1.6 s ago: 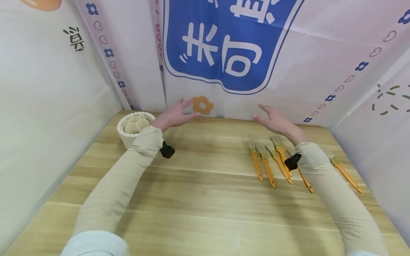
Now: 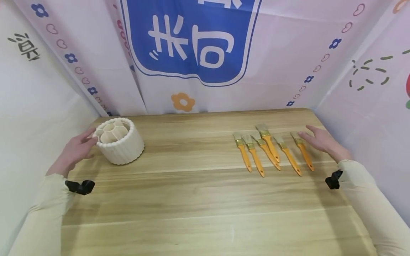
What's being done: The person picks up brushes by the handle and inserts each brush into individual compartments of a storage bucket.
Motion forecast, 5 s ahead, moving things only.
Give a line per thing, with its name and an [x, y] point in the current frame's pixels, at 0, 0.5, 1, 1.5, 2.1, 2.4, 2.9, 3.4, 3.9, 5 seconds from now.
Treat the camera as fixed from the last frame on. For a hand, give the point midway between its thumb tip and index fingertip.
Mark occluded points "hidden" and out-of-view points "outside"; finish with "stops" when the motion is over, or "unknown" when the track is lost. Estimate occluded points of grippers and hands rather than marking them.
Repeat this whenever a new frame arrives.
white ribbed compartment bucket: [120, 141] [120, 141] [120, 141] [118, 141] [126, 142] [138, 144] [170, 149] [193, 155] stops
orange-handled paintbrush: [323, 158] [323, 158] [320, 145] [314, 148] [318, 146] [318, 147] [316, 146] [314, 147] [312, 145] [293, 136]
left hand: [92, 132] [94, 132] [93, 133] [91, 133] [100, 134] [114, 133] [149, 137] [174, 141] stops
right hand: [296, 129] [314, 140] [323, 149] [322, 152] [322, 151] [323, 151] [321, 151] [322, 151] [321, 152] [307, 144]

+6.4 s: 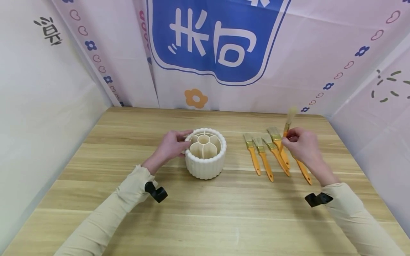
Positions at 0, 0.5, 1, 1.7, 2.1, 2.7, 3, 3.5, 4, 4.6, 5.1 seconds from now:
orange-handled paintbrush: [286, 130] [270, 131] [252, 129] [233, 126] [226, 129] [215, 138] [212, 141] [210, 144] [209, 145] [209, 147] [208, 149]
right hand: [279, 138] [262, 139] [245, 137] [226, 134] [217, 136] [209, 147] [207, 150] [205, 153] stops

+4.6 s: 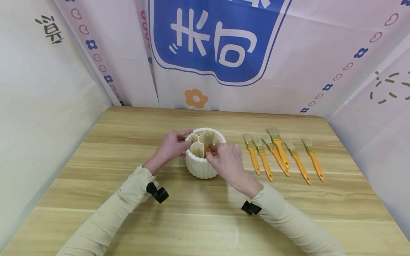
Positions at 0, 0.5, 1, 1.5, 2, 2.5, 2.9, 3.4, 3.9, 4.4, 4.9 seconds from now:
right hand: [203, 153] [203, 151] [209, 152] [227, 149] [246, 148] [261, 151] [277, 154] [297, 158] [308, 164] stops

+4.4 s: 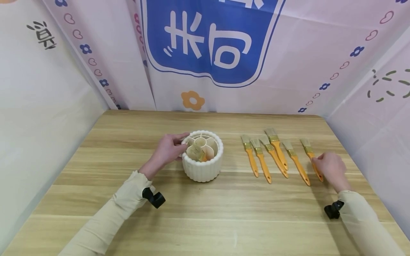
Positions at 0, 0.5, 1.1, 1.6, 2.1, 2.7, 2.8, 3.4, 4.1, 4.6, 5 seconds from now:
orange-handled paintbrush: [312, 159] [310, 157] [311, 156] [314, 152] [312, 147] [310, 146] [310, 148] [311, 148] [302, 144] [289, 141] [276, 139]
right hand: [308, 164] [307, 164] [308, 162] [311, 159] [309, 154] [305, 154] [306, 154] [306, 155] [297, 150] [286, 145] [275, 144]

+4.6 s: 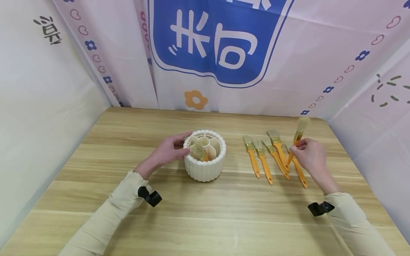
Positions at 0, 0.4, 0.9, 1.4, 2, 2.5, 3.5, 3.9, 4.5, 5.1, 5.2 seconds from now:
orange-handled paintbrush: [296, 143] [284, 141] [269, 138] [256, 133] [241, 130] [233, 125] [221, 134] [218, 138] [214, 142] [210, 145] [210, 145]
right hand: [289, 147] [278, 146] [262, 143] [249, 140] [235, 137] [226, 132] [215, 141] [213, 146] [212, 147] [224, 145] [229, 144]

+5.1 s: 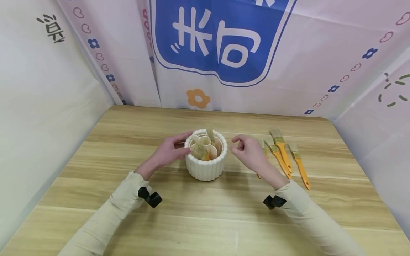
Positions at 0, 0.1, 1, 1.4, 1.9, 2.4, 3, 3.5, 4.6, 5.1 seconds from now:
right hand: [226, 144] [230, 144] [255, 148] [260, 148] [271, 151] [276, 153] [280, 155] [287, 154] [297, 162] [297, 168]

